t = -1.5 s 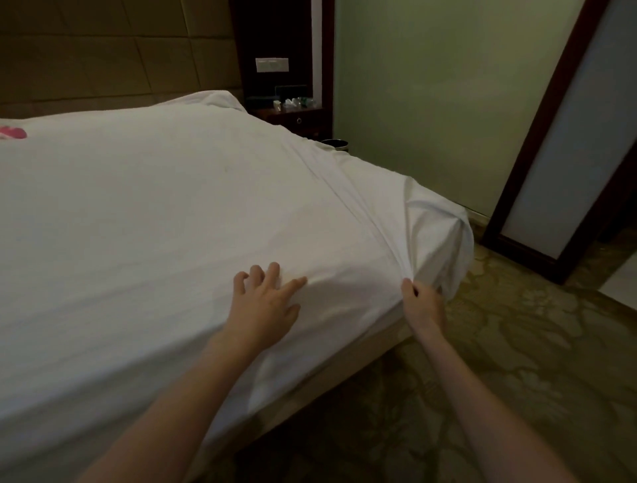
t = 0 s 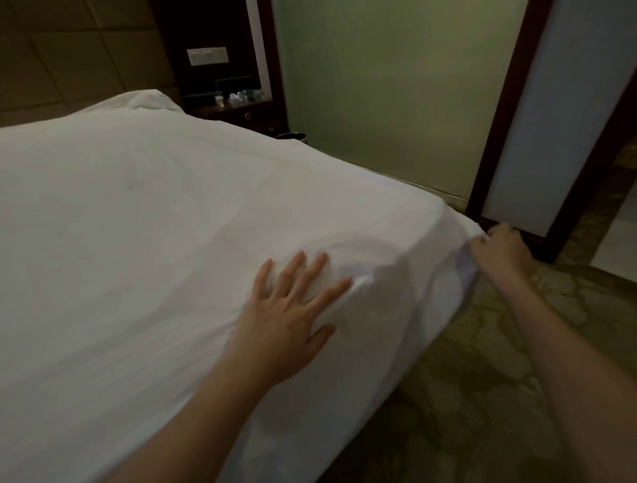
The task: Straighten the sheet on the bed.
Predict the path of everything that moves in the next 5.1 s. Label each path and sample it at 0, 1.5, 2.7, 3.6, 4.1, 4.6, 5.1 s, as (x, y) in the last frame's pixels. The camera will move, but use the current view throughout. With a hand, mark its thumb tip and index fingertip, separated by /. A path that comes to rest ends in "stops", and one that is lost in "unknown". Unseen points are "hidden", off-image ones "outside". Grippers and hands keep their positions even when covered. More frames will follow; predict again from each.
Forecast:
white bed sheet: (189, 249) (213, 238) (139, 274) (41, 318) (3, 337) outside outside
left hand: (331, 325)/(341, 280) (330, 321)/(339, 279) (327, 482)/(345, 445) outside outside outside outside
right hand: (476, 238)/(492, 235) (389, 368)/(390, 345) (333, 393)/(350, 371) outside outside/(242, 481) outside outside

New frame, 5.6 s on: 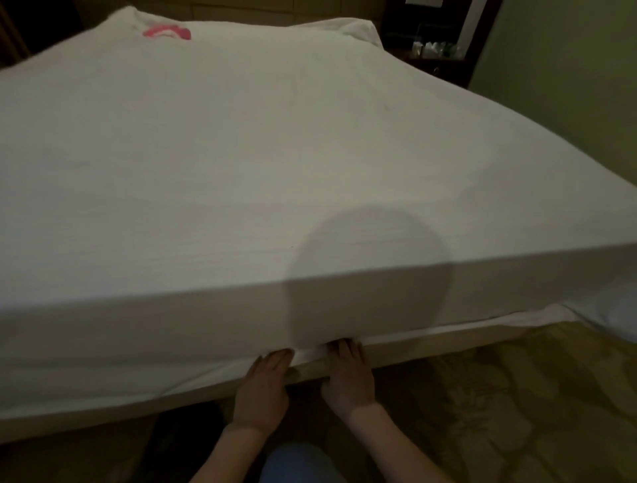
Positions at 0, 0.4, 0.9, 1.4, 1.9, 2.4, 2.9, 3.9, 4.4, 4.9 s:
white bed sheet: (284, 184) (264, 196) (241, 195) (232, 191) (212, 185) (157, 199) (108, 187) (108, 190) (313, 159) (313, 159)
left hand: (276, 400)/(293, 380) (245, 404)/(257, 363) (237, 385)/(249, 348) (219, 398)/(223, 355) (157, 405)/(152, 366) (117, 426)/(136, 377) (46, 460)/(87, 402) (47, 420)/(75, 384) (11, 406)/(15, 400) unknown
right hand: (323, 413)/(324, 367) (279, 422)/(277, 374) (277, 433)/(270, 370) (243, 449)/(239, 384) (218, 400)/(208, 352) (181, 461)/(181, 388) (105, 466)/(124, 406) (92, 442)/(104, 423) (119, 460)/(149, 392) unknown

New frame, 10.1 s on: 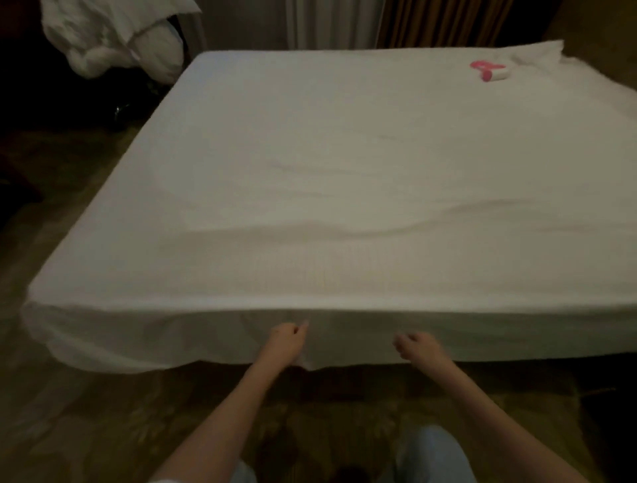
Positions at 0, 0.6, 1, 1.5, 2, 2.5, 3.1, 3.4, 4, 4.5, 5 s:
white bed sheet: (348, 189) (348, 234) (312, 238) (314, 243) (315, 250) (313, 256) (318, 250) stops
left hand: (305, 322)/(305, 346) (305, 308)/(312, 325) (308, 321)/(309, 332) (310, 314)/(315, 338) (314, 319)/(317, 333) (321, 347)/(317, 358) (315, 353)/(323, 339) (314, 361)/(316, 347) (309, 369)/(310, 366) (313, 368)/(316, 353) (318, 363)/(320, 347)
right hand: (395, 335)/(398, 357) (402, 306)/(392, 329) (376, 321)/(376, 339) (356, 324)/(361, 324) (353, 324)/(350, 315) (356, 348)/(353, 344) (346, 344)/(341, 335) (336, 355)/(336, 341) (339, 358)/(335, 347) (335, 369)/(331, 350) (339, 373)/(331, 343)

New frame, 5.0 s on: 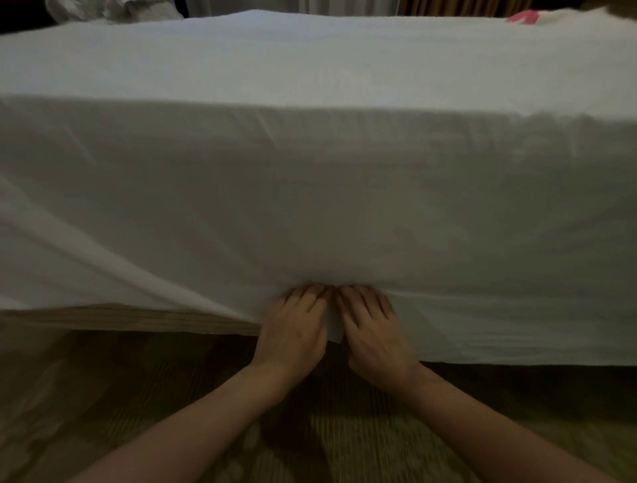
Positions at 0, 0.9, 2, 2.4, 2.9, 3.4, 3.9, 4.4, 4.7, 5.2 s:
white bed sheet: (323, 174) (320, 169) (267, 167) (252, 169) (233, 168) (221, 165) (212, 164) (169, 152) (180, 152) (155, 154)
left hand: (318, 321)/(323, 300) (332, 303)/(336, 260) (259, 292)/(268, 274) (245, 292)/(257, 258) (177, 305)/(208, 272) (198, 303)/(200, 270) (167, 312)/(170, 271) (149, 308)/(168, 273) (123, 309)/(143, 278) (144, 313)/(150, 279)
right hand: (358, 356)/(343, 298) (347, 308)/(346, 279) (298, 353)/(296, 296) (260, 339)/(260, 309) (242, 344)/(240, 322) (201, 340)/(206, 299) (188, 323)/(192, 304) (163, 267)/(138, 228) (165, 251)/(138, 211) (117, 242)/(76, 213)

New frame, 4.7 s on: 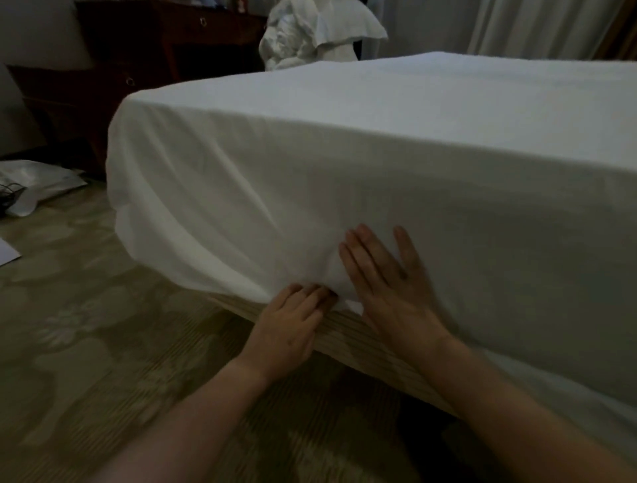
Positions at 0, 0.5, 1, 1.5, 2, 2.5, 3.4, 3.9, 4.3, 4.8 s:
white bed sheet: (408, 189) (384, 187) (366, 183) (346, 181) (297, 171) (278, 166) (247, 163) (270, 174) (268, 177) (272, 180)
left hand: (310, 326)/(327, 299) (321, 335)/(328, 300) (256, 307)/(268, 276) (263, 291)/(275, 268) (228, 288)/(237, 248) (187, 253)/(199, 251) (164, 237)/(171, 236) (193, 267)/(201, 259) (198, 265)/(205, 231) (194, 267)/(199, 248)
right hand: (362, 281)/(356, 238) (330, 263)/(307, 228) (324, 262)/(294, 229) (312, 276)/(280, 234) (257, 249)/(224, 223) (213, 243)/(180, 219) (162, 228)/(159, 219) (231, 261)/(241, 255) (232, 265)/(235, 252) (205, 284)/(206, 242)

